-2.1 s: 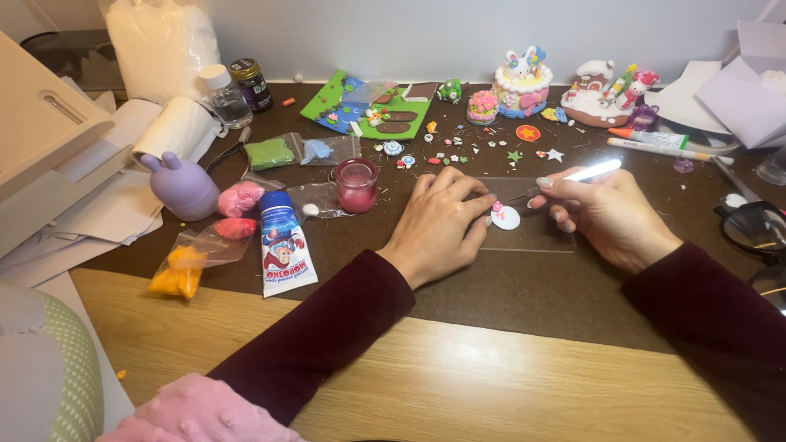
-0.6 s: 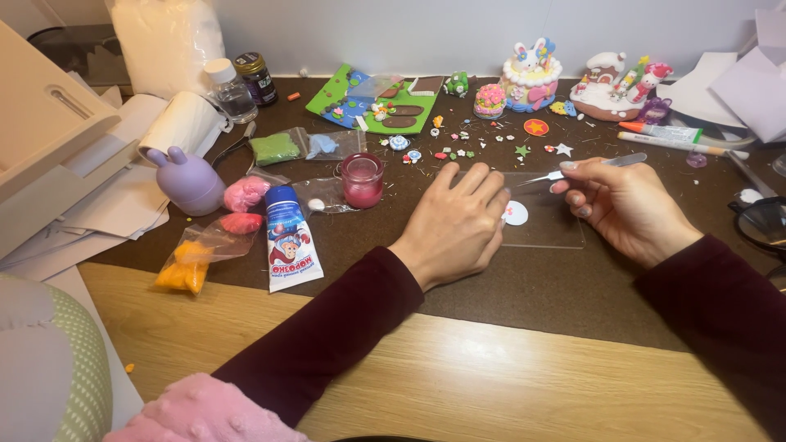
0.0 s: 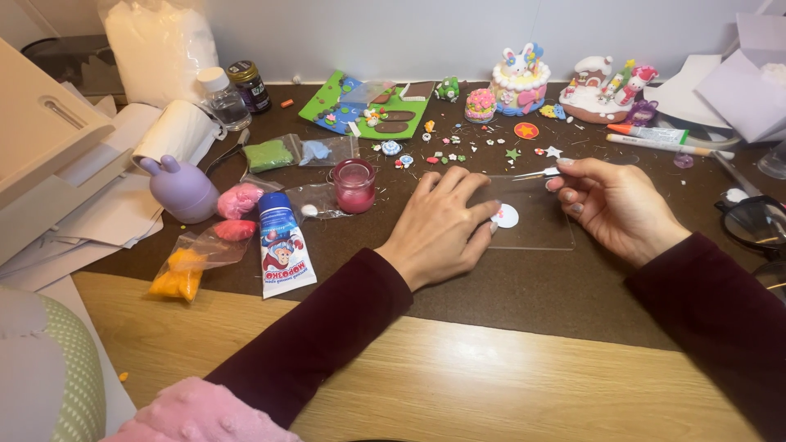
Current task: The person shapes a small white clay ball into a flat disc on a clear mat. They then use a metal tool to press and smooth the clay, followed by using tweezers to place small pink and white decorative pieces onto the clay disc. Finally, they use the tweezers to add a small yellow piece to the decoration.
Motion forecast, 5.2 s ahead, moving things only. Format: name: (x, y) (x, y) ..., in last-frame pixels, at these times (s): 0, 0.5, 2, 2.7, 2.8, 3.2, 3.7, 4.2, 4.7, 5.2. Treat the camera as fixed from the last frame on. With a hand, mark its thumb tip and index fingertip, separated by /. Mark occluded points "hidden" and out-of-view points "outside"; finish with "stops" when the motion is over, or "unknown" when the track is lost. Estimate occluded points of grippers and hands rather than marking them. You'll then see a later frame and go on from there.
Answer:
metal tweezers: (562, 172) (601, 138) (567, 142) (547, 162) (568, 148) (596, 138) (594, 139) (571, 163) (552, 161) (552, 162)
left hand: (496, 223)/(496, 204) (498, 222)/(499, 204) (481, 193)/(482, 165) (511, 174)/(510, 174) (509, 177)/(509, 176) (515, 187)/(514, 190) (516, 191)/(513, 194) (493, 226)/(493, 201) (493, 223)/(495, 209) (493, 223)/(495, 208)
right hand: (563, 164)/(564, 166) (601, 138)/(583, 132) (567, 142)/(559, 138) (561, 156)/(550, 156) (570, 149)/(560, 145) (563, 156)/(558, 147) (563, 159)/(559, 149) (540, 176)/(537, 174) (530, 176)/(526, 172) (530, 178)/(524, 174)

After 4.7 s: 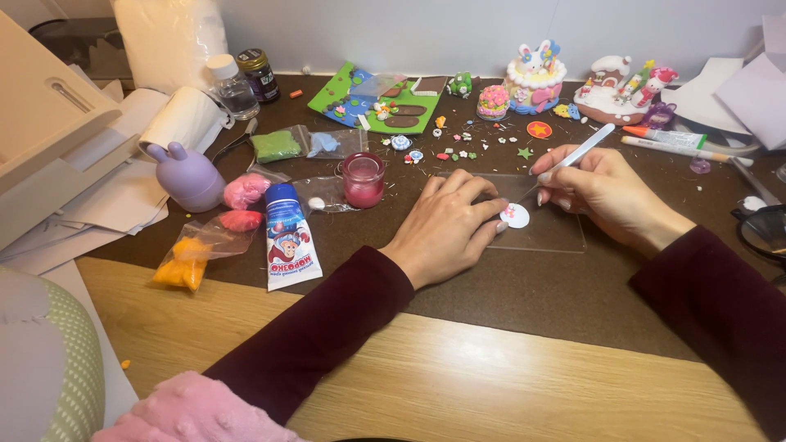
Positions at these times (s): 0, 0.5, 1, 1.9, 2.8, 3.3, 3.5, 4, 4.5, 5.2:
metal tweezers: (566, 162) (566, 163) (567, 163) (585, 156) (510, 130) (502, 115) (496, 119) (505, 115) (511, 112) (522, 139)
small white and pink clay flower: hidden hidden hidden hidden (465, 135) (465, 135) (465, 135) (465, 135) (466, 143) (481, 171)
left hand: (504, 224)/(507, 209) (505, 224)/(507, 208) (505, 224)/(506, 209) (519, 235)/(517, 205) (421, 166)/(438, 156) (428, 172)/(438, 162) (428, 172)/(438, 160) (430, 174)/(440, 163) (436, 169)/(444, 153) (477, 167)/(482, 174)
right hand: (543, 176)/(539, 172) (543, 179)/(537, 175) (543, 180)/(537, 176) (568, 163)/(560, 157) (485, 147)/(476, 136) (485, 131)/(476, 119) (479, 134)/(470, 122) (482, 136)/(475, 127) (489, 129)/(482, 125) (518, 142)/(507, 144)

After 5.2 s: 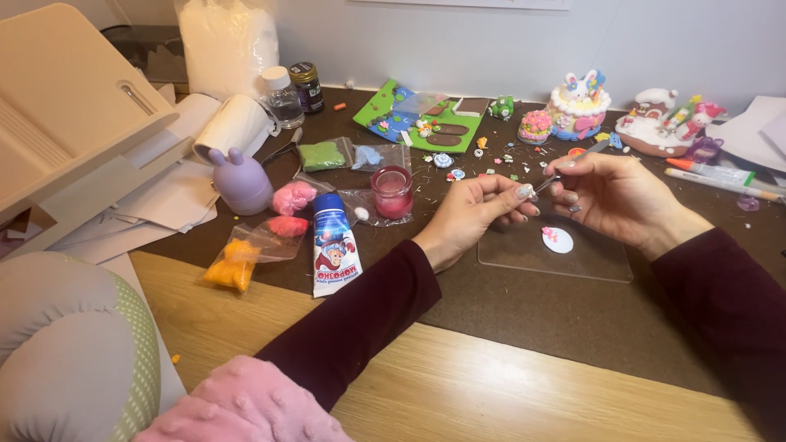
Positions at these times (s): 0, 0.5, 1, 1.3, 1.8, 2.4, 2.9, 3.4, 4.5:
metal tweezers: (570, 167) (595, 160) (596, 162) (596, 163) (640, 186) (592, 237) (646, 211) (633, 189) (619, 190)
small white and pink clay flower: (532, 196) (529, 195) (529, 198) (530, 198) (530, 259) (530, 259) (568, 230) (579, 239) (564, 230)
left hand: (525, 192)/(528, 199) (524, 190)/(528, 201) (524, 191)/(526, 204) (524, 190)/(526, 204) (534, 218)/(539, 213) (513, 207)/(522, 203) (536, 235)/(548, 219) (544, 244)/(553, 228) (540, 244)/(551, 227)
right hand: (565, 170)/(554, 171) (572, 170)/(567, 165) (572, 172)/(568, 168) (572, 173)/(569, 168) (605, 199)/(601, 194) (556, 250)/(551, 248) (606, 226)/(601, 217) (606, 207)/(592, 218) (591, 202)/(584, 212)

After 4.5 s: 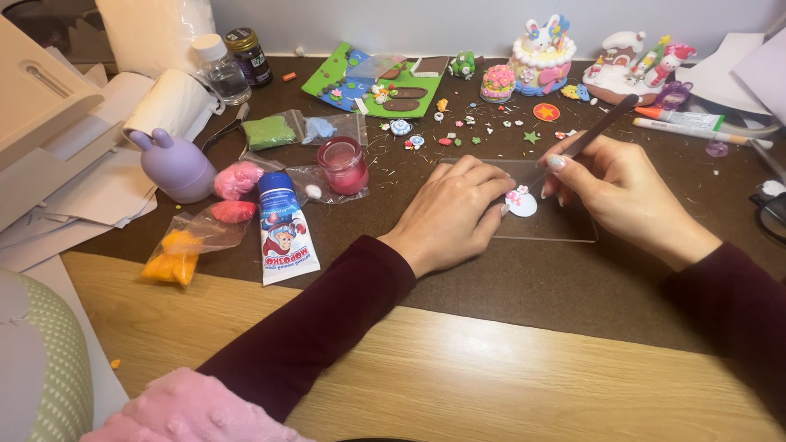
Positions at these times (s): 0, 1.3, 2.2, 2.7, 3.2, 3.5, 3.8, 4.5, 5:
metal tweezers: (581, 142) (581, 145) (657, 114) (682, 106) (575, 94) (553, 91) (552, 90) (616, 178) (607, 151)
left hand: (502, 208)/(514, 188) (502, 209)/(525, 191) (524, 215)/(530, 192) (507, 187)/(504, 123) (433, 141)/(429, 112) (434, 143)/(430, 114) (436, 143)/(434, 118) (500, 206)/(517, 183) (508, 212)/(520, 186)
right hand: (553, 159)/(547, 170) (552, 163)/(545, 172) (620, 122)/(607, 128) (634, 107)/(631, 110) (555, 97)/(563, 93) (537, 100)/(536, 89) (536, 97)/(536, 90) (594, 188)/(581, 181) (579, 162)/(576, 170)

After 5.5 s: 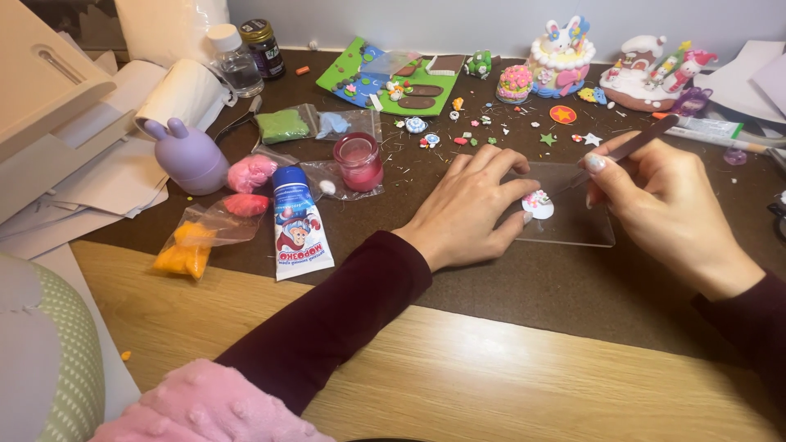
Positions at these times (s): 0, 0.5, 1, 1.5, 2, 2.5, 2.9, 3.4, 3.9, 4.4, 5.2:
metal tweezers: (617, 155) (600, 151) (545, 83) (518, 82) (507, 77) (526, 71) (638, 135) (700, 120) (665, 122) (646, 144) (641, 142)
small yellow clay decoration with white dots: (458, 103) (458, 103) (458, 103) (458, 103) (458, 103) (462, 96) (582, 150) (595, 149) (570, 122) stops
left hand: (524, 216)/(536, 191) (531, 196)/(529, 174) (444, 155)/(446, 149) (446, 160)/(448, 153) (443, 158)/(447, 149) (455, 138)/(454, 112) (576, 171)/(583, 136) (586, 164)/(585, 155) (571, 140)/(564, 122) (566, 137)/(559, 125) (567, 144)/(558, 128)
right hand: (590, 158)/(591, 170) (588, 146)/(580, 150) (526, 91)/(521, 86) (502, 86)/(495, 83) (493, 79)/(487, 75) (518, 68)/(519, 83) (640, 129)/(621, 131) (716, 122)/(737, 131) (665, 150)/(652, 102) (666, 139)/(644, 125) (657, 146)/(636, 129)

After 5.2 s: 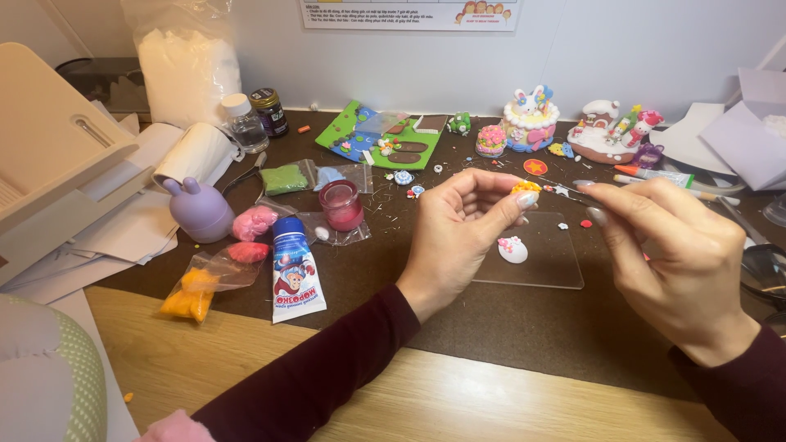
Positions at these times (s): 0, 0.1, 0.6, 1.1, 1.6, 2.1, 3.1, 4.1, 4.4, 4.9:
small yellow clay decoration with white dots: (526, 187) (525, 186) (526, 187) (525, 187) (525, 189) (526, 190) (526, 195) (525, 202) (521, 200) (524, 206)
right hand: (605, 203)/(585, 189) (606, 203)/(587, 189) (609, 201)/(588, 189) (606, 203)/(586, 191) (596, 208)/(582, 194) (591, 212)/(583, 204) (593, 210)/(583, 196) (599, 211)/(588, 203) stops

